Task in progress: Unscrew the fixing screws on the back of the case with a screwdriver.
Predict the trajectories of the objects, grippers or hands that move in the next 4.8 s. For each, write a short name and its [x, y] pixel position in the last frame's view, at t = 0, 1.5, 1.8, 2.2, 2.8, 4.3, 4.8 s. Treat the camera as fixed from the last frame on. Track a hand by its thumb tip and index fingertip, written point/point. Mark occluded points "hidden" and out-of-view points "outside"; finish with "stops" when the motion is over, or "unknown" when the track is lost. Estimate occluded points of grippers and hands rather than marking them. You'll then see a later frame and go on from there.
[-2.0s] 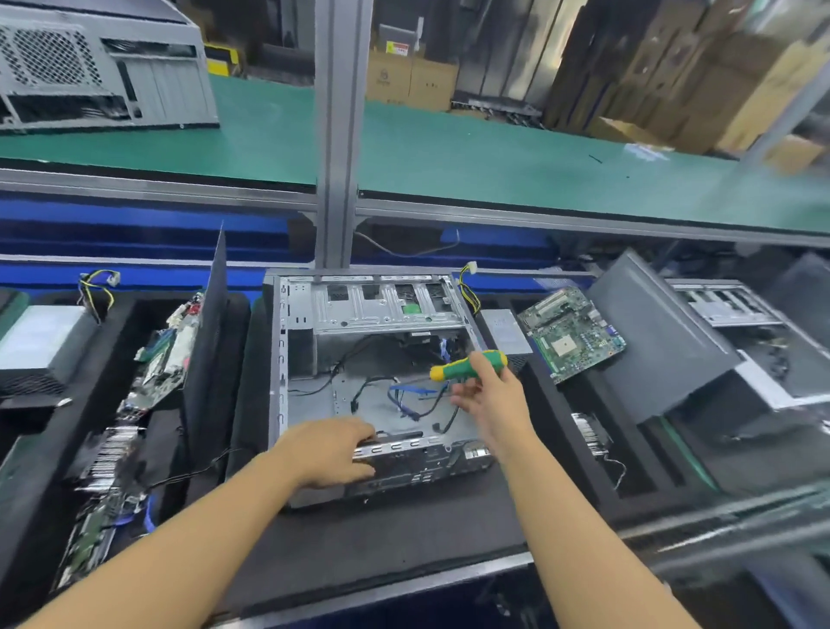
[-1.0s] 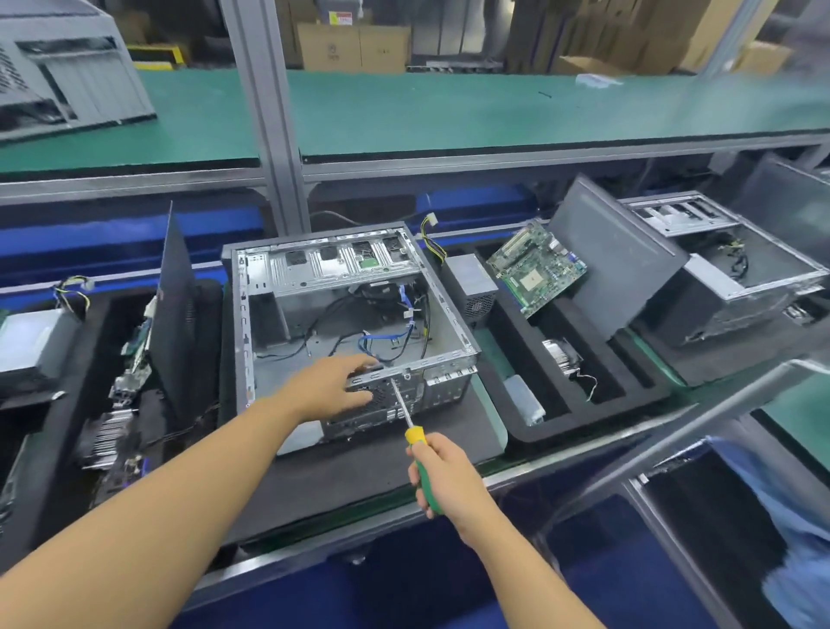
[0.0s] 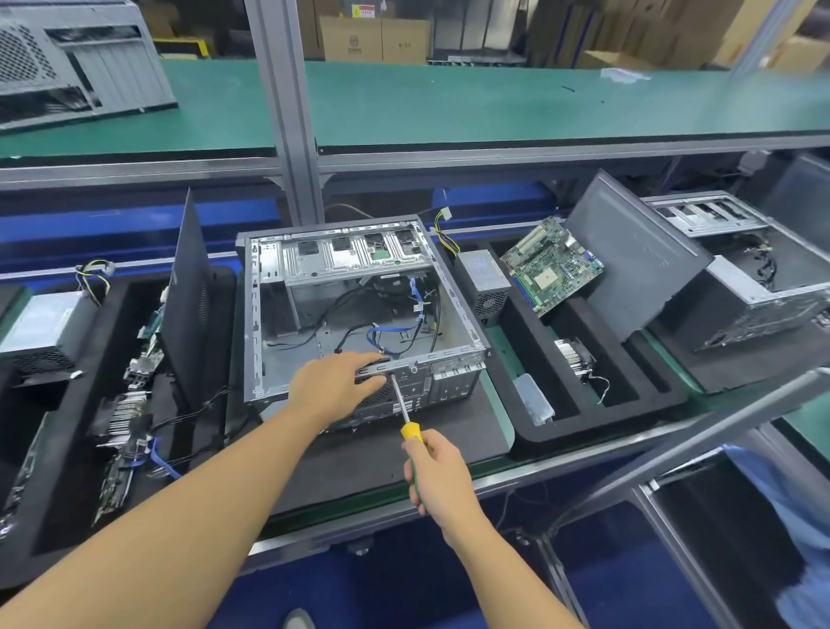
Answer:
green and yellow screwdriver: [414, 438] [410, 457] [409, 456] [401, 460] [406, 462] stops
left hand: [384, 371]/[384, 350] [376, 389]/[377, 364] [377, 389]/[376, 362] [375, 389]/[375, 362] [422, 448]/[408, 463] [402, 461]/[415, 456] [410, 467]/[421, 464]
right hand: [410, 440]/[407, 460] [408, 459]/[396, 473] [397, 455]/[405, 468] [392, 471]/[401, 477] [400, 459]/[402, 463] [426, 488]/[401, 496] [441, 478]/[407, 490]

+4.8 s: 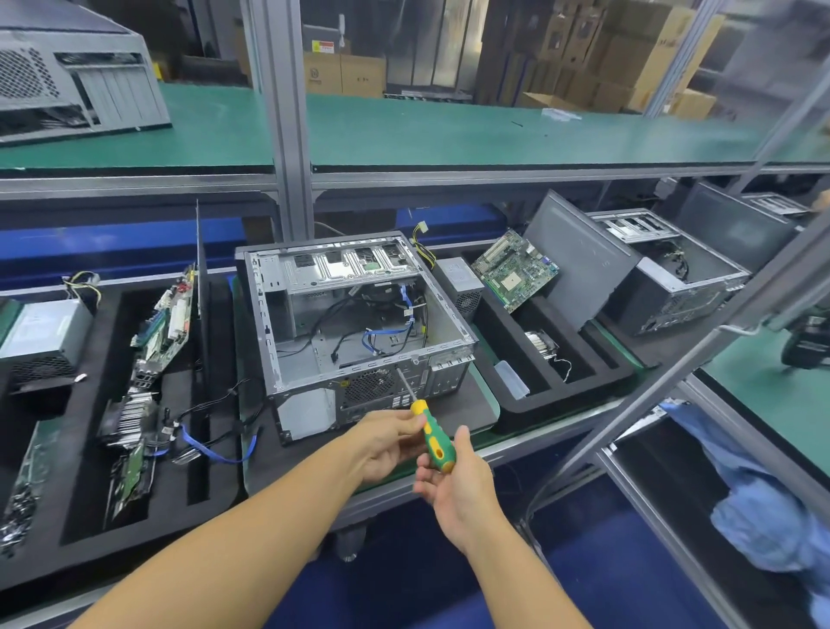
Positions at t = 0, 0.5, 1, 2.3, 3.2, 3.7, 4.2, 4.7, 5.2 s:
green and yellow screwdriver: [425, 418] [423, 421] [425, 417] [421, 446] [370, 462] [365, 459] [366, 454] [368, 462] [374, 454]
left hand: [427, 422]/[435, 421] [426, 424]/[429, 417] [429, 416]/[430, 410] [372, 400]/[376, 400] [354, 433]/[369, 437] [361, 433]/[369, 433] [363, 431]/[374, 445] [376, 447]/[376, 458] [379, 450]/[382, 466]
right hand: [454, 427]/[426, 442] [446, 427]/[428, 440] [442, 418]/[430, 432] [434, 463]/[422, 459] [372, 472]/[373, 471] [368, 461]/[370, 463] [363, 474]/[372, 460] [384, 470]/[363, 490] [375, 478]/[388, 476]

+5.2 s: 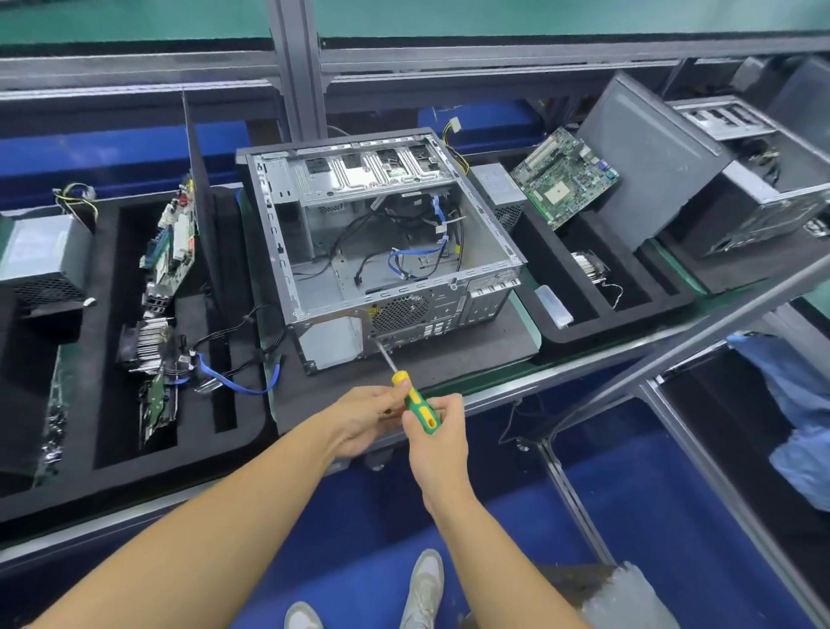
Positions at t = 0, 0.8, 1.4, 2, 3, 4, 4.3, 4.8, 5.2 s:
left hand: [412, 384]/[416, 401] [411, 381]/[413, 388] [412, 389]/[412, 397] [408, 390]/[409, 405] [413, 385]/[417, 392] [412, 387]/[412, 392] [403, 391]/[411, 383] [414, 394]/[423, 394] [417, 388]/[420, 400]
right hand: [409, 413]/[423, 411] [410, 408]/[413, 417] [400, 430]/[420, 416] [401, 424]/[409, 425] [416, 399]/[420, 408] [409, 427]/[417, 421] [432, 412]/[407, 424] [436, 410]/[407, 422] [411, 417]/[424, 409]

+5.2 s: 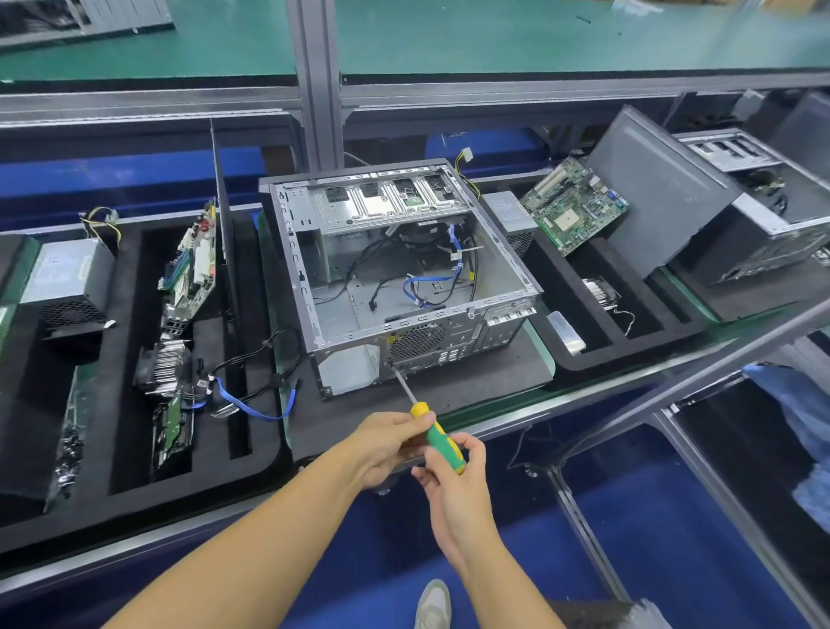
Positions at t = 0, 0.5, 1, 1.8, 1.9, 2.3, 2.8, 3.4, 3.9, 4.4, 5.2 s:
green and yellow screwdriver: [427, 420] [422, 422] [427, 429] [451, 445] [444, 446] [445, 447] [425, 409] [421, 400] stops
left hand: [435, 417]/[437, 429] [390, 367]/[398, 368] [395, 374]/[402, 374] [400, 373]/[414, 368] [408, 369]/[423, 368] [402, 374]/[417, 376] [383, 370]/[382, 380] [374, 302]/[378, 312] [387, 334]/[387, 311] stops
right hand: [428, 447]/[441, 438] [427, 451]/[434, 442] [437, 462]/[443, 450] [468, 471]/[464, 478] [465, 472]/[461, 479] [464, 473]/[459, 477] [430, 426]/[419, 421] [426, 415]/[416, 409] [426, 415]/[420, 408] [424, 417]/[420, 405] [423, 408]/[408, 423]

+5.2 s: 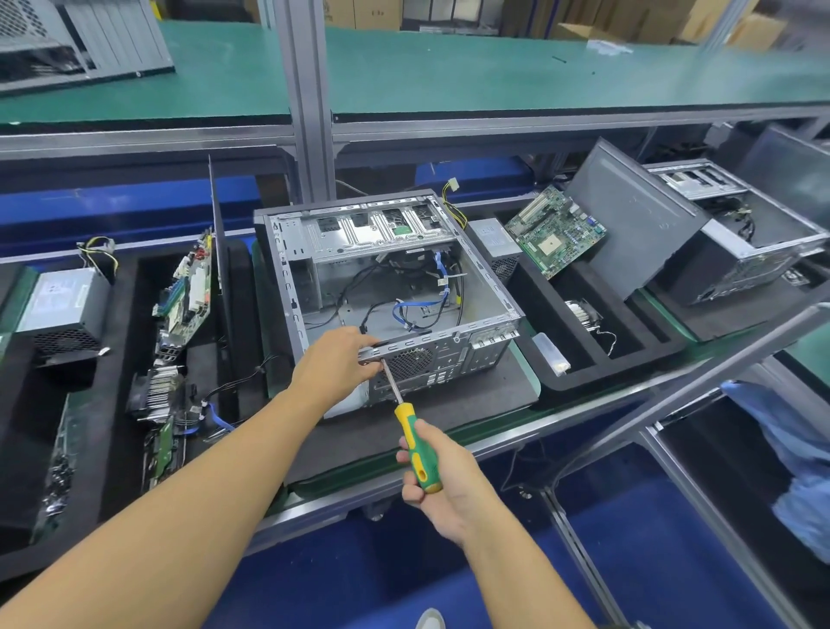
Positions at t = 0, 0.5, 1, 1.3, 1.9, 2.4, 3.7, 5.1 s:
right hand: [411, 431]/[397, 445] [406, 444]/[415, 442] [411, 447]/[405, 444] [422, 420]/[400, 442] [435, 428]/[404, 447] [405, 437]/[417, 437] [413, 450]/[417, 443] [394, 437]/[405, 437]

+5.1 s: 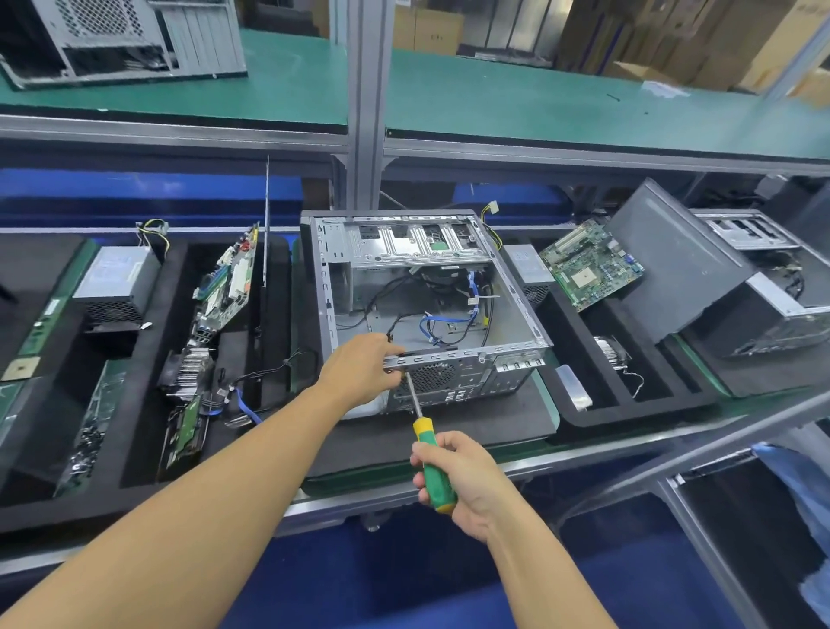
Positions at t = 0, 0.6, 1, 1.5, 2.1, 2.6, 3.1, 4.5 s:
green and yellow screwdriver: [427, 437] [422, 439] [420, 439] [424, 440] [453, 458] [461, 458] [481, 434] [663, 433]
left hand: [402, 366]/[409, 347] [398, 363]/[405, 336] [398, 376]/[403, 392] [411, 369]/[408, 379] [409, 378]/[416, 377] [411, 379]/[413, 384] [438, 434]/[443, 441] [573, 373]/[559, 372]
right hand: [410, 448]/[420, 450] [411, 433]/[414, 441] [420, 438]/[415, 427] [421, 436]/[421, 424] [450, 458]/[442, 452] [460, 460]/[450, 454] [482, 441]/[473, 425] [661, 429]/[655, 424]

